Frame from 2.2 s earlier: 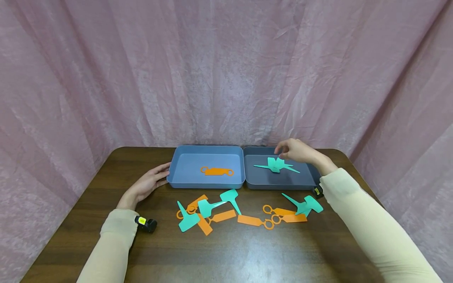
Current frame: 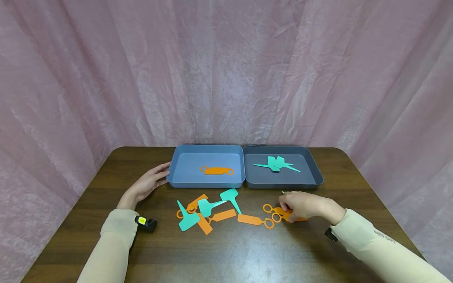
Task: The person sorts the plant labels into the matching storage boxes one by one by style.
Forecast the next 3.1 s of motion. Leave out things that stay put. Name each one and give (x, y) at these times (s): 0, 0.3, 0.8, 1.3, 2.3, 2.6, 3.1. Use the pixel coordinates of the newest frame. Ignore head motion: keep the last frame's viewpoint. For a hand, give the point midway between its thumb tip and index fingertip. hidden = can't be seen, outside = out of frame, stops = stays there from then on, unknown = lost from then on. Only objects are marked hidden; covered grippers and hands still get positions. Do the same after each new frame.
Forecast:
orange ring-ended plant label: (289, 218) (288, 216) (283, 213) (281, 210) (267, 195) (261, 186) (243, 168)
right hand: (286, 217) (286, 216) (280, 211) (275, 206) (262, 194) (255, 184) (239, 166)

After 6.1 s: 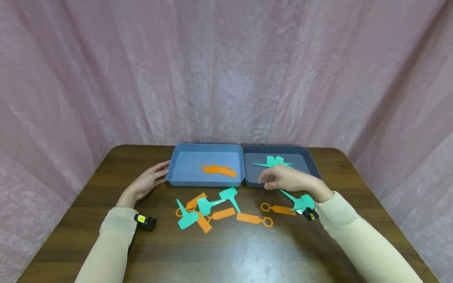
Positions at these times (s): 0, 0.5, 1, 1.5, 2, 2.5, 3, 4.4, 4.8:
orange ring-ended plant label: (279, 209) (279, 209) (279, 209) (277, 209) (277, 209) (276, 207) (273, 206) (258, 194) (252, 187)
right hand: (260, 185) (266, 198) (269, 205) (272, 207) (273, 209) (272, 207) (267, 206) (253, 193) (248, 187)

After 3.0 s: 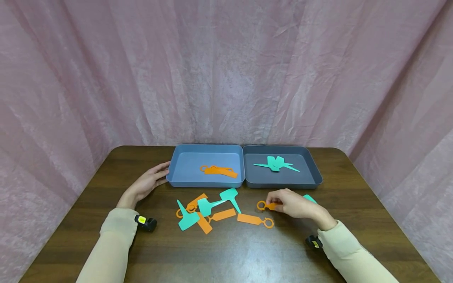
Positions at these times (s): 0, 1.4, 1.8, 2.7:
orange ring-ended plant label: (273, 207) (258, 194) (253, 188) (233, 167)
right hand: (268, 207) (254, 194) (248, 188) (228, 167)

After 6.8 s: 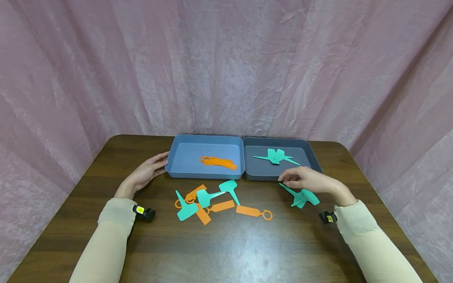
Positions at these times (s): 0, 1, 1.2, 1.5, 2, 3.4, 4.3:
teal T-shaped plant label: (308, 197) (300, 200) (300, 200) (302, 198) (309, 199) (307, 189) (305, 159)
right hand: (280, 182) (293, 204) (293, 205) (294, 204) (293, 194) (292, 180) (291, 150)

